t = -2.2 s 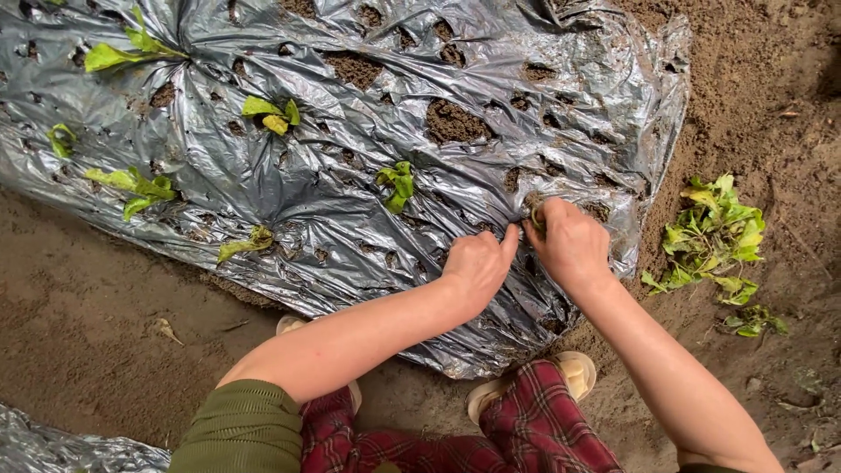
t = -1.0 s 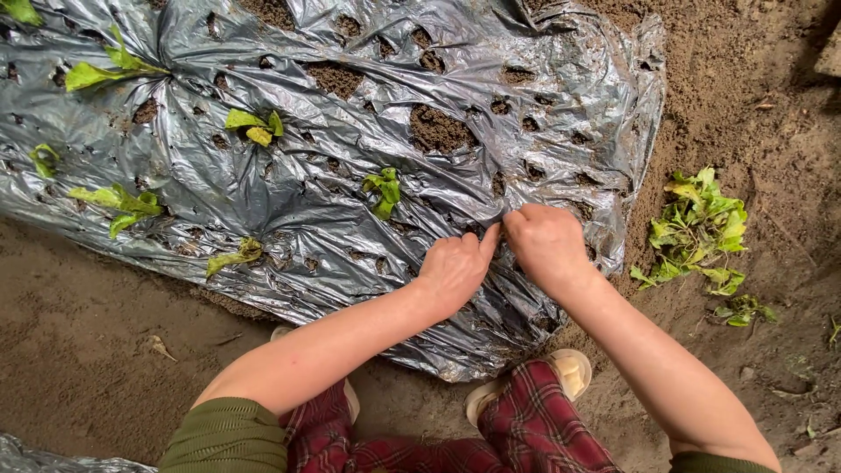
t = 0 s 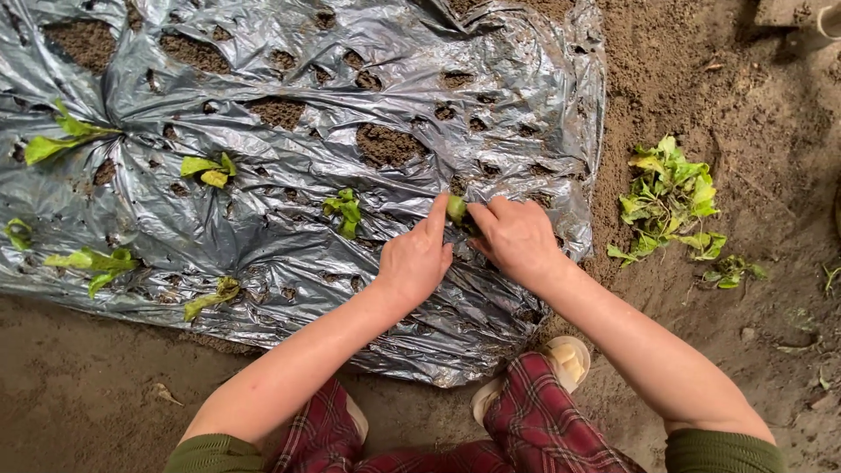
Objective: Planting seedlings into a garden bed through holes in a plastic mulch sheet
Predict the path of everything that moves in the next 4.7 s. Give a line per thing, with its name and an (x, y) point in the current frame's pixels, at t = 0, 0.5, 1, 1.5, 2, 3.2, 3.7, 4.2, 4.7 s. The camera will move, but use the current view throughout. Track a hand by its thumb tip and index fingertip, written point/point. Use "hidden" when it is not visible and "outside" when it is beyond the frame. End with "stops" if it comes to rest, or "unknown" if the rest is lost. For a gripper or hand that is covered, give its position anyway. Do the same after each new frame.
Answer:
small green seedling: (457, 210) (465, 230) stops
seedling with long yellow-green leaves: hidden hidden hidden hidden hidden (748, 196) (731, 216) stops
bunch of leafy seedlings: (668, 197) (668, 197) (668, 197) (668, 197) (664, 198) (699, 214) (664, 205) stops
left hand: (445, 247)/(443, 197) (453, 266)/(456, 218) (452, 273)/(450, 217) (447, 267)/(439, 206) (439, 269)/(438, 212) (438, 273)/(438, 216) stops
right hand: (478, 243)/(474, 209) (480, 229)/(477, 225) (593, 193)/(599, 176) (650, 203)/(657, 186) (672, 214)/(678, 209) (732, 210)/(728, 221) (706, 201)/(708, 196) (635, 255)/(643, 240) (654, 228)/(655, 235)

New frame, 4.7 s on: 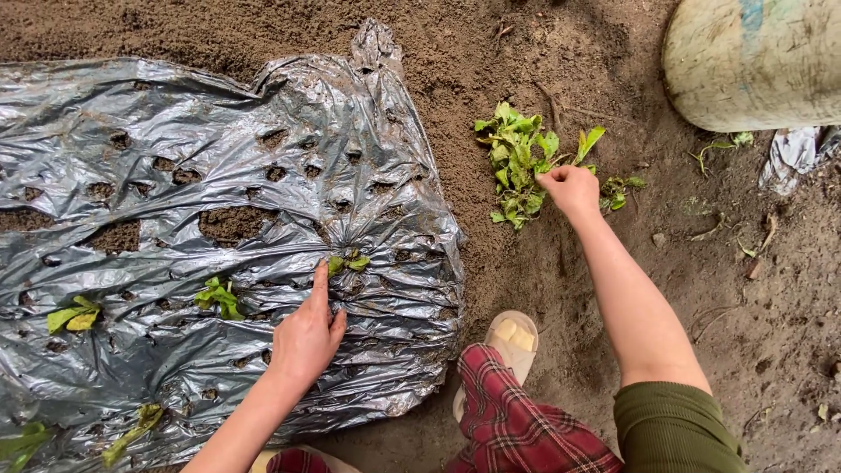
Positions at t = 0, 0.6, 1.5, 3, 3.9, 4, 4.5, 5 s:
small green seedling: hidden (559, 172) (446, 254) (425, 260) stops
left hand: (340, 313)/(319, 262) (350, 316)/(335, 265) (431, 292)/(432, 255) (408, 295)/(408, 252) (415, 297)/(422, 264) (415, 298)/(420, 263) (421, 311)/(417, 267) (408, 310)/(400, 263)
right hand: (537, 180)/(542, 185) (551, 190)/(569, 180) (456, 261)/(446, 249) (448, 262)/(444, 239) (437, 247)/(441, 249) (438, 246)/(441, 249) (563, 167)/(566, 167) (576, 155)/(581, 152)

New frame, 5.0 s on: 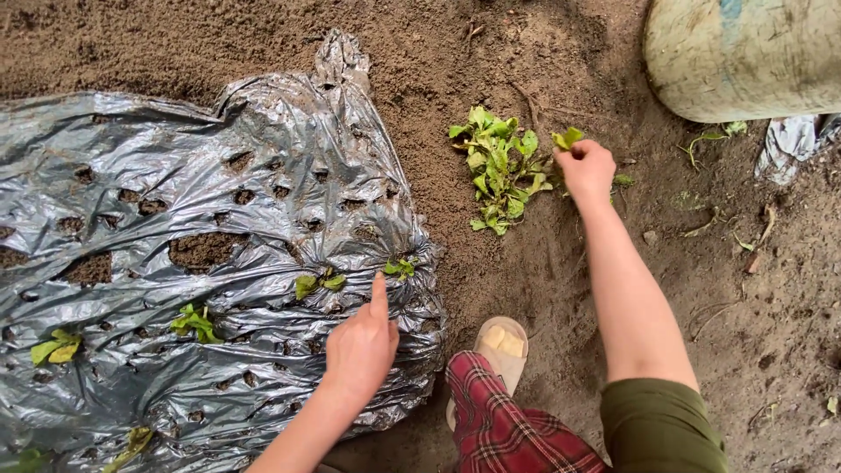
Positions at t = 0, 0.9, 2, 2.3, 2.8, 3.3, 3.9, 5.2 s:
seedling with long yellow-green leaves: (566, 141) (374, 285) (283, 397) (286, 397) (283, 399) (283, 424) (254, 426) (235, 438)
left hand: (387, 324)/(376, 277) (311, 470)/(313, 415) (288, 424)/(279, 387) (281, 434)/(279, 401) (285, 430)/(274, 395) (286, 439)/(293, 434) (259, 439)/(234, 420) (224, 444)/(209, 384)
right hand: (557, 153)/(563, 149) (367, 301)/(338, 285) (288, 388)/(261, 396) (286, 385)/(265, 393) (280, 385)/(264, 391) (272, 405)/(266, 407) (288, 401)/(262, 391) (437, 225)/(439, 202)

